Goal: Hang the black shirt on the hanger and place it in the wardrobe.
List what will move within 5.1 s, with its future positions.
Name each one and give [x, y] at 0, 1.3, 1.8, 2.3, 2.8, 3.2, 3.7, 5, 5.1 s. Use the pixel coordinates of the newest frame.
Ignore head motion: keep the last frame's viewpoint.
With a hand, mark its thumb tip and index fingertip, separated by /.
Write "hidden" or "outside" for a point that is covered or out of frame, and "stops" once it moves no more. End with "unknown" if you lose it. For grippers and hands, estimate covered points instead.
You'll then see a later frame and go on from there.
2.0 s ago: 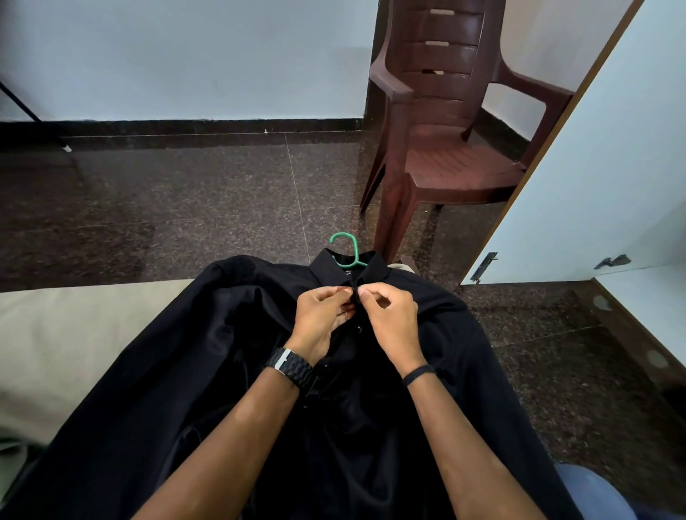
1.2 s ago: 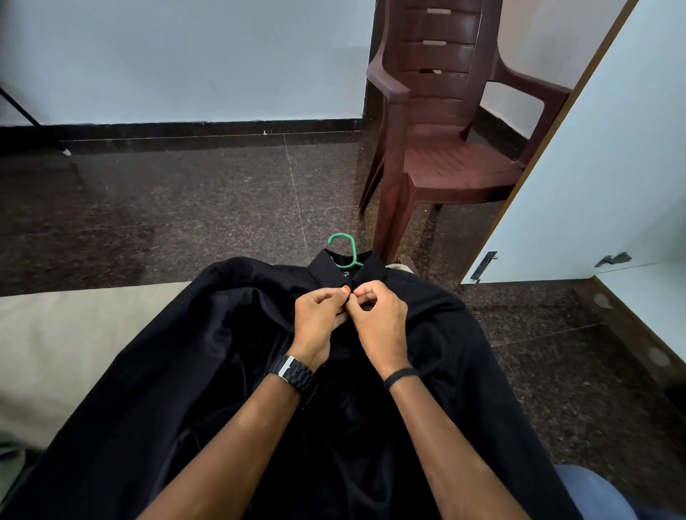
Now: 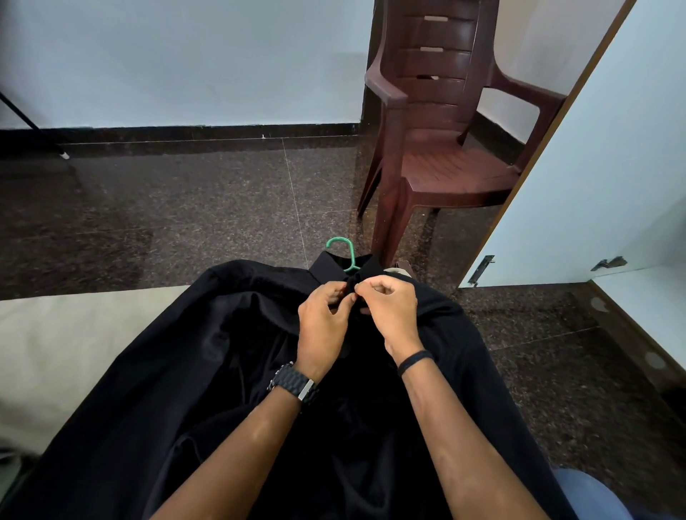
black shirt: [343, 405] [337, 370] [348, 319] [438, 50] hidden hidden hidden hidden hidden
green plastic hanger: [352, 266] [348, 271] [361, 194] outside hidden hidden hidden hidden hidden
left hand: [354, 295]/[349, 286] [336, 285]/[327, 276] [338, 199]/[322, 195] outside unknown
right hand: [356, 286]/[354, 289] [352, 282]/[358, 274] [389, 208]/[394, 200] unknown

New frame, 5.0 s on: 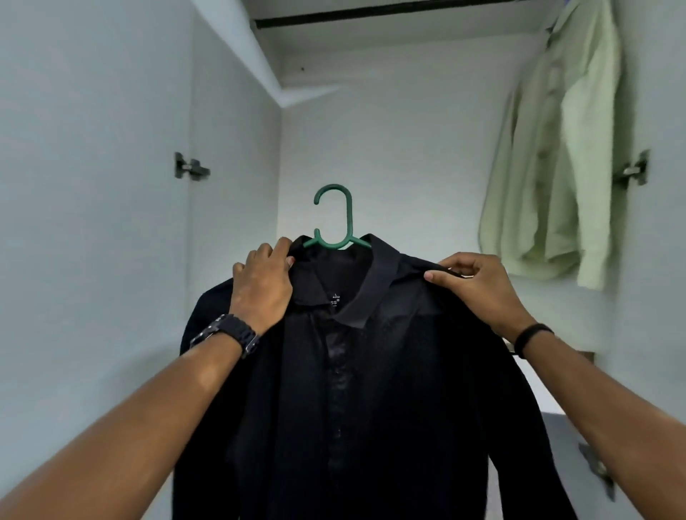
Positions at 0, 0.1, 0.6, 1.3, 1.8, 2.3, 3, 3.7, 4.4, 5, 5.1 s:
black shirt: [354, 391] [381, 333] [464, 168] [515, 131] [530, 128] [546, 123] [557, 127] [569, 129] [528, 144] [540, 140] [547, 142]
green plastic hanger: [339, 243] [364, 186] [462, 15] [489, 33] [513, 27] [530, 24] [539, 18] [546, 20] [516, 35] hidden hidden
left hand: [282, 253]/[283, 248] [310, 199]/[309, 196] [411, 50]/[401, 55] [492, 60]/[478, 46] [523, 79]/[519, 69] [529, 76]/[523, 71] [545, 62]/[542, 61] [566, 60]/[565, 55] [547, 128]/[549, 121] [568, 221]/[576, 225] [567, 246]/[576, 247]
right hand: [422, 274]/[430, 275] [449, 218]/[464, 233] [555, 44]/[563, 56] [555, 11]/[560, 28] [566, 7]/[567, 22] [562, 16]/[565, 21] [551, 19]/[561, 7] [571, 38]/[591, 13] [557, 120]/[552, 122] [578, 212]/[581, 205] [572, 228]/[579, 218]

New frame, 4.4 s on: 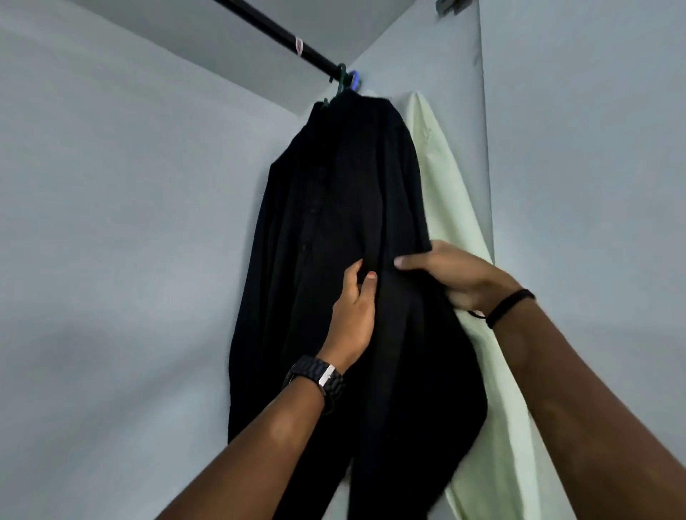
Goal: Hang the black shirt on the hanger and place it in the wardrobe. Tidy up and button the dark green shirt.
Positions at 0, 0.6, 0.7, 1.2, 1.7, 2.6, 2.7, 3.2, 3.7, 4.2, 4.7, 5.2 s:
black shirt: [348, 295] [419, 333] [454, 359] outside hidden hidden hidden hidden hidden hidden hidden hidden
left hand: [374, 271]/[367, 255] [453, 505]/[455, 502] outside unknown
right hand: [393, 264]/[381, 263] [457, 474]/[451, 447] outside/[467, 496] unknown

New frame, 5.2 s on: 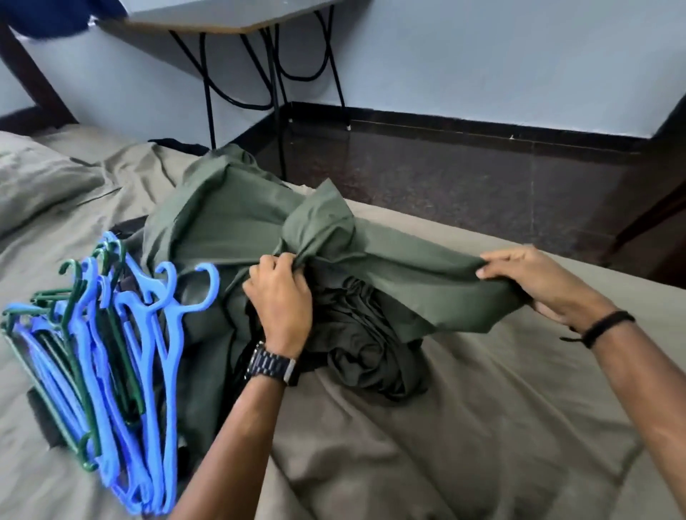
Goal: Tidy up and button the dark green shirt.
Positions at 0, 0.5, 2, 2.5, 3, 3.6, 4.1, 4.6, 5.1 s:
dark green shirt: [289, 268] [301, 320] [463, 365] [474, 373] [516, 387] [565, 379] [587, 362] outside outside
left hand: [294, 270]/[289, 264] [462, 327]/[458, 325] outside/[680, 420] [538, 302]/[521, 260] [632, 284]/[597, 300] outside [666, 200]/outside outside unknown
right hand: [471, 278]/[462, 278] [434, 285]/[431, 300] outside outside outside outside outside outside unknown

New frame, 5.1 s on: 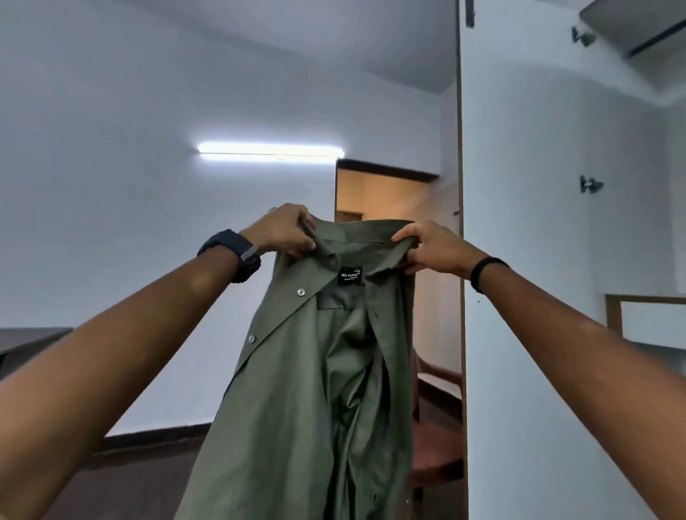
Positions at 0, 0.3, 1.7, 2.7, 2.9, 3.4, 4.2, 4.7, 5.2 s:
dark green shirt: [322, 381] [330, 351] [383, 301] outside outside outside outside outside outside
left hand: [311, 244]/[310, 232] [316, 178]/[284, 170] [350, 68]/[334, 54] [210, 516]/outside [216, 487]/[214, 490] outside outside outside outside
right hand: [407, 256]/[389, 245] [387, 196]/[401, 203] [432, 89]/[431, 92] outside [311, 499]/[311, 502] outside outside outside outside

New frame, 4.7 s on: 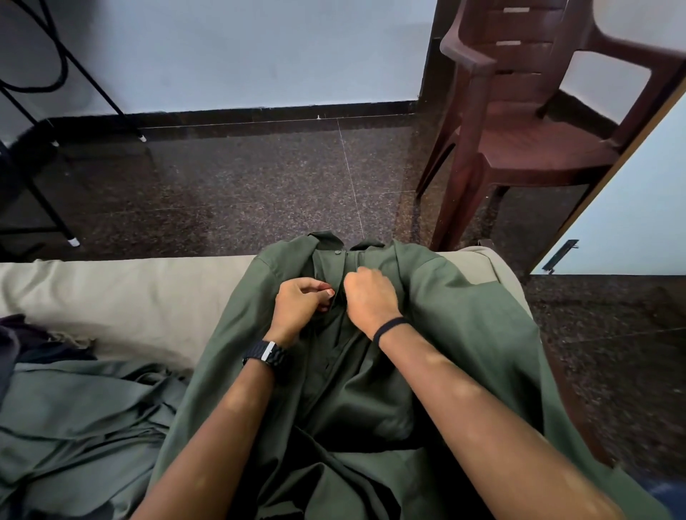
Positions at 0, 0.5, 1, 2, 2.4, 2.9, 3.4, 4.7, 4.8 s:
dark green shirt: [348, 386] [350, 381] [355, 386] [363, 389] [366, 387] [363, 384] [357, 399] [372, 422] [373, 420]
left hand: [330, 293]/[332, 292] [343, 297]/[345, 294] [348, 303]/[350, 300] [356, 288]/[358, 288] [362, 282]/[354, 276] [363, 282]/[357, 279] [345, 340]/[353, 335] [364, 346]/[372, 344] [365, 346]/[373, 344]
right hand: [355, 285]/[350, 280] [355, 297]/[352, 294] [358, 302]/[355, 303] [356, 297]/[365, 296] [370, 283]/[375, 290] [376, 283]/[375, 284] [360, 346]/[378, 339] [383, 346]/[375, 343] [381, 334]/[379, 339]

